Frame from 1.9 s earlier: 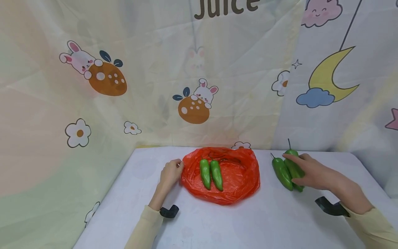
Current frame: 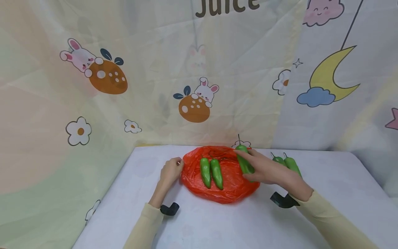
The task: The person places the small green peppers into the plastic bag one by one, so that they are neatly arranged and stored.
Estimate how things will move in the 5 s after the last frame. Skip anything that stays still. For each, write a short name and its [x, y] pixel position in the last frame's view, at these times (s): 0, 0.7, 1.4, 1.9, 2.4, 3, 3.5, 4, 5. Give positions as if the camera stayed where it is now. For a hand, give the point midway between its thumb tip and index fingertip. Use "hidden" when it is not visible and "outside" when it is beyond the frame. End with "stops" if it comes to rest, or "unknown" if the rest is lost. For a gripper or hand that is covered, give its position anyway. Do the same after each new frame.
small green pepper: [246, 162] [231, 167] [228, 170] stops
right hand: [240, 165] [227, 169] [225, 174] [223, 174] [222, 174] [223, 171] [224, 169] [228, 168] [242, 168]

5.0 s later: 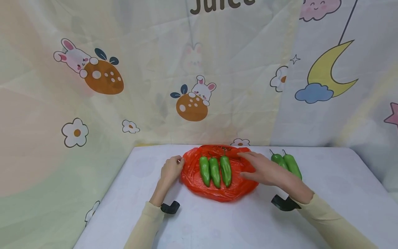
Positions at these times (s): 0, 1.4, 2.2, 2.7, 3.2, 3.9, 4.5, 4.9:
right hand: [241, 166] [281, 168] [293, 171] [292, 171] [293, 170] stops

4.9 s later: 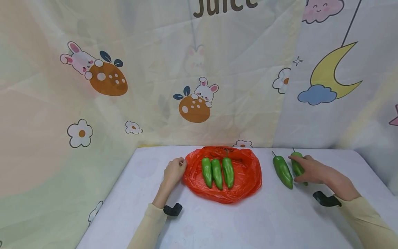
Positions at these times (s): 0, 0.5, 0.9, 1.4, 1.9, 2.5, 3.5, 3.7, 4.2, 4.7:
small green pepper: [298, 167] [298, 165] [299, 165] [295, 164] [288, 164] [279, 162] [261, 159] [256, 159] [240, 161] [230, 165]
right hand: [295, 170] [294, 168] [294, 167] [290, 167] [283, 168] [273, 167] [254, 164] [250, 164] [235, 166] [226, 170]

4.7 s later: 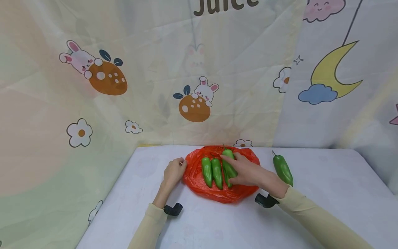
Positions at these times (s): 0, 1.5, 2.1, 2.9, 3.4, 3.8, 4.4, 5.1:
right hand: [226, 170] [233, 172] [233, 171] [235, 168] [240, 168] [247, 168] [258, 168] [274, 169]

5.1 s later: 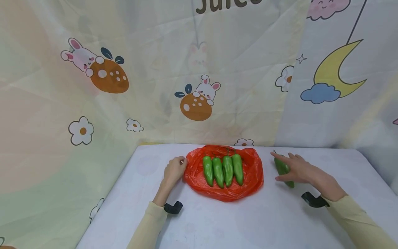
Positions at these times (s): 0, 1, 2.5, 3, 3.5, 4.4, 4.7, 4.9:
small green pepper: [284, 170] [283, 170] [281, 163] [277, 161] [268, 159] [242, 160] [245, 161] [249, 162]
right hand: [276, 168] [279, 171] [275, 166] [271, 164] [262, 163] [239, 163] [240, 163] [242, 164]

